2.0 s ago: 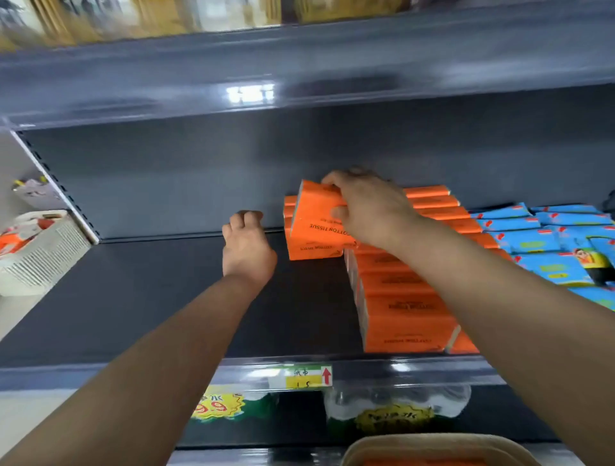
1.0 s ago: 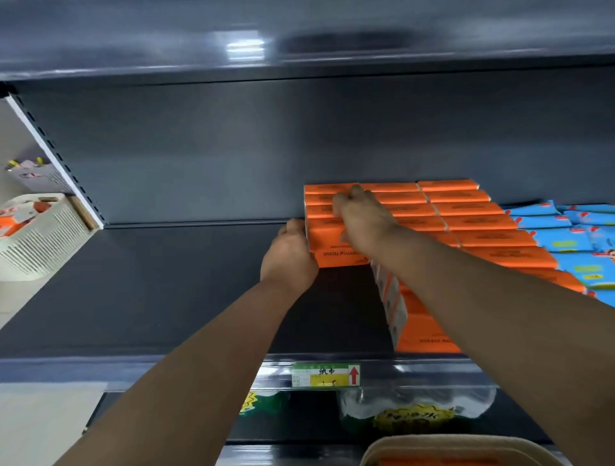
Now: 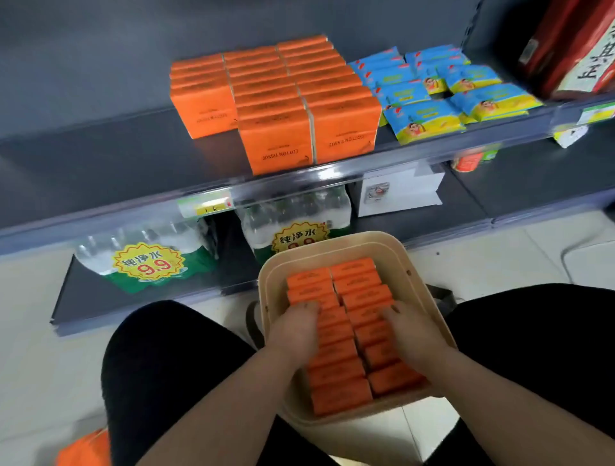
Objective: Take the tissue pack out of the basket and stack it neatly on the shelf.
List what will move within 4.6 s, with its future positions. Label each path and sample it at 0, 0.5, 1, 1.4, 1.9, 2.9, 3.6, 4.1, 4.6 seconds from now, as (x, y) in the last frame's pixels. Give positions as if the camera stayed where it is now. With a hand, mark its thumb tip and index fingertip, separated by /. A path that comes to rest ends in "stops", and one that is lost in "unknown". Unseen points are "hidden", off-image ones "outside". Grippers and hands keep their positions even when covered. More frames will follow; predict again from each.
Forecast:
orange tissue pack: hidden hidden (328, 316) (329, 311) (323, 296) (294, 270) (175, 106) (210, 108) (199, 100)
orange tissue pack: hidden hidden (377, 328) (372, 313) (369, 314) (356, 283) (262, 46) (277, 67) (194, 53)
left hand: (321, 324)/(328, 315) (331, 371)/(328, 363) (316, 331)/(321, 332) (319, 323)/(322, 328) (308, 295)/(310, 289) (285, 281)/(283, 256) (157, 113)/(151, 94) (186, 110)/(198, 86) (154, 111)/(147, 84)
right hand: (389, 331)/(376, 316) (379, 336)/(368, 330) (386, 338)/(374, 328) (383, 316)/(372, 311) (373, 313)/(366, 307) (371, 277)/(354, 260) (277, 40)/(267, 2) (291, 52)/(262, 18) (211, 45)/(177, 2)

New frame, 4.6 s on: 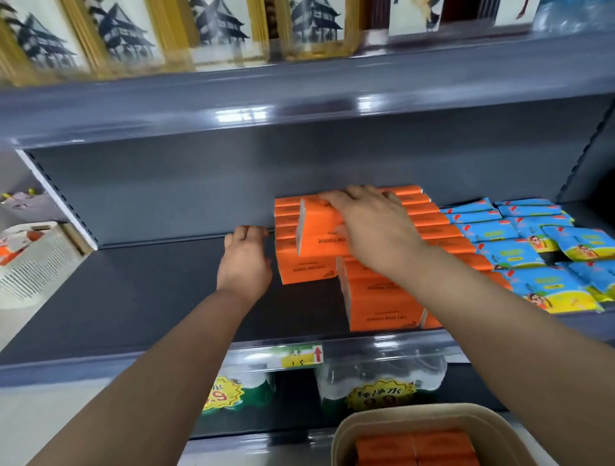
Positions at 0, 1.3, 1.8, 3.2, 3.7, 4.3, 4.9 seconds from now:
orange tissue pack: (327, 228) (307, 264) stops
orange tissue pack: hidden hidden outside outside outside (312, 301) (320, 290)
orange tissue pack: hidden hidden outside outside outside (433, 295) (394, 310)
left hand: (263, 256)/(262, 231) (336, 336)/(331, 311) outside outside outside (271, 306)/(272, 280) (287, 286)/(292, 260)
right hand: (342, 220)/(320, 185) (376, 363)/(364, 325) outside outside outside/(490, 445) (463, 302)/(459, 262) (410, 301)/(396, 260)

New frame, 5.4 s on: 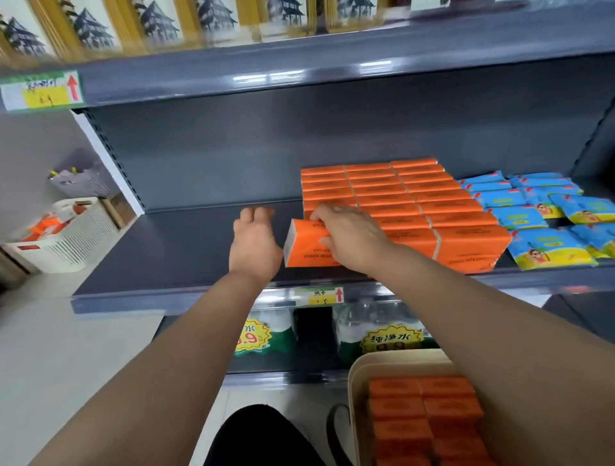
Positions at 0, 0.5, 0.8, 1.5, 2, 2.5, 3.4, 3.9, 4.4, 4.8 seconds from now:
orange tissue pack: (312, 244) (333, 257) (336, 255) stops
beige plastic basket: (434, 418) (434, 418) (434, 418) outside outside outside outside stops
orange tissue pack: hidden hidden hidden hidden hidden hidden (281, 414) (281, 414) (281, 414) (283, 437)
orange tissue pack: hidden hidden hidden outside outside outside outside (288, 424) (294, 419) (305, 415)
left hand: (260, 240)/(267, 208) (310, 253)/(306, 237) (319, 257)/(304, 234) (370, 417)/(360, 395) (351, 439)/(326, 407) (252, 423)/(231, 405) (231, 396)/(241, 379) (258, 436)/(265, 421) (261, 423)/(269, 411) (260, 441)/(270, 427)
right hand: (320, 239)/(312, 214) (345, 248)/(329, 227) (354, 277)/(357, 231) (509, 441)/(516, 411) (470, 443)/(490, 402) (366, 414)/(371, 396) (305, 402)/(301, 388) (322, 422)/(313, 407) (328, 416)/(325, 407) (331, 421)/(336, 402)

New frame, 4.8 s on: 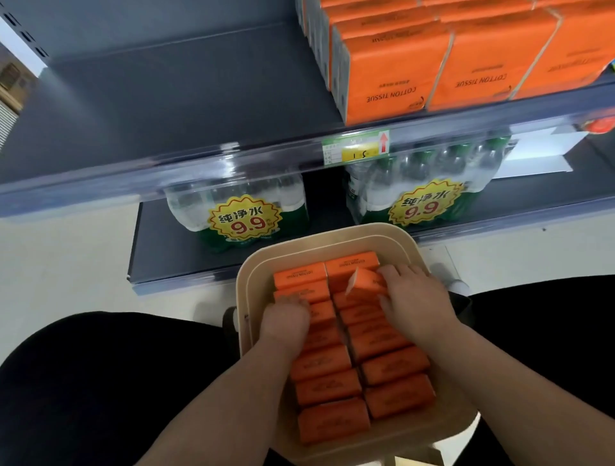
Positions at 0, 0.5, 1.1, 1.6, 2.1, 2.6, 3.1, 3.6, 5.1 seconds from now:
orange tissue pack: (313, 312) (309, 299) (281, 141) (241, 24) (268, 1) outside outside stops
orange tissue pack: (369, 285) (364, 275) (423, 113) outside outside outside (253, 10) (264, 24) (267, 12)
left hand: (295, 319)/(301, 306) (298, 307)/(297, 290) (242, 156)/(232, 120) outside outside outside outside outside (315, 330)/(320, 316)
right hand: (377, 288)/(377, 270) (376, 275)/(371, 253) (459, 121)/(461, 53) outside outside outside outside outside (387, 326)/(375, 316)

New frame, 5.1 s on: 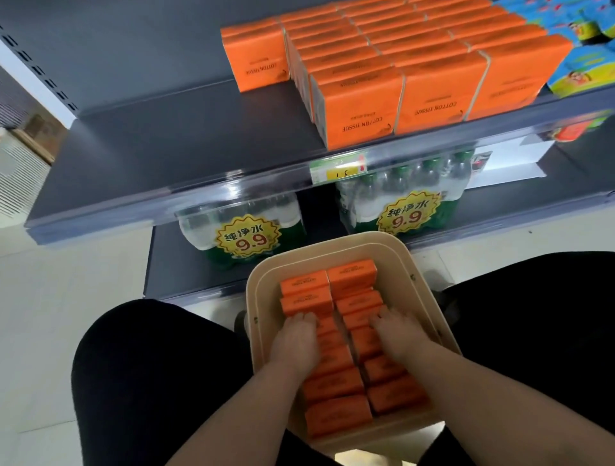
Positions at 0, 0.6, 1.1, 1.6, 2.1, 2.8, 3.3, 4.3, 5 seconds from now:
orange tissue pack: (322, 327) (321, 337) (326, 341) (313, 287) (264, 149) (259, 56) (270, 64) (256, 50) (256, 50)
orange tissue pack: (365, 318) (361, 310) (370, 313) (360, 277) (357, 109) (344, 35) (338, 33) (269, 95) (268, 77)
left hand: (315, 332)/(319, 319) (324, 346)/(325, 333) (317, 348)/(319, 344) (296, 301)/(292, 281) (228, 167)/(222, 130) (228, 44)/(238, 21) (240, 55)/(238, 26) (227, 73)/(221, 66) (280, 252)/(282, 233)
right hand: (381, 326)/(371, 318) (376, 301)/(364, 293) (386, 304)/(377, 295) (372, 279)/(363, 261) (398, 106)/(377, 53) outside outside (268, 53)/(250, 25) (350, 270)/(338, 247)

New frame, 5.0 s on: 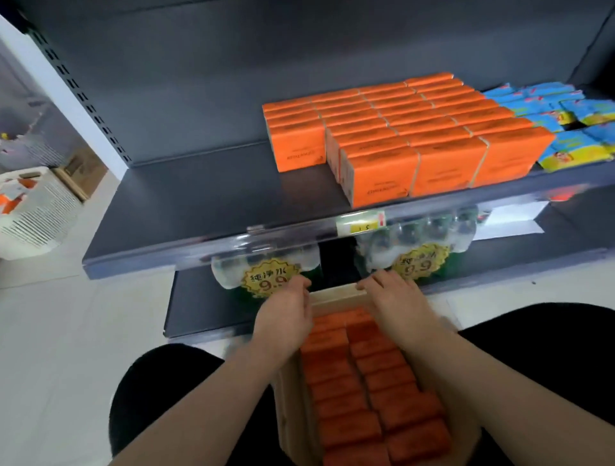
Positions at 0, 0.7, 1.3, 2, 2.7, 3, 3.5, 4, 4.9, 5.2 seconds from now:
orange tissue pack: hidden (345, 386) (349, 400) (350, 379) (312, 229) (300, 155) (316, 131) (294, 128) stops
orange tissue pack: hidden (391, 381) (384, 360) (383, 355) (371, 193) (368, 108) (378, 113) (295, 112) (300, 162) (305, 163)
left hand: (309, 296)/(310, 278) (337, 378)/(339, 370) (353, 435)/(347, 413) (336, 390)/(333, 377) (274, 229)/(277, 202) (262, 166)/(270, 142) (280, 147)/(293, 122) (245, 156)/(248, 127) (279, 169)/(265, 143) (286, 202)/(279, 176)
right hand: (371, 315)/(360, 293) (407, 391)/(399, 383) (399, 354)/(388, 341) (399, 352)/(389, 337) (401, 198)/(391, 167) (405, 104)/(392, 76) (408, 106)/(381, 72) (309, 106)/(296, 69) (322, 150)/(309, 116) (335, 202)/(329, 165)

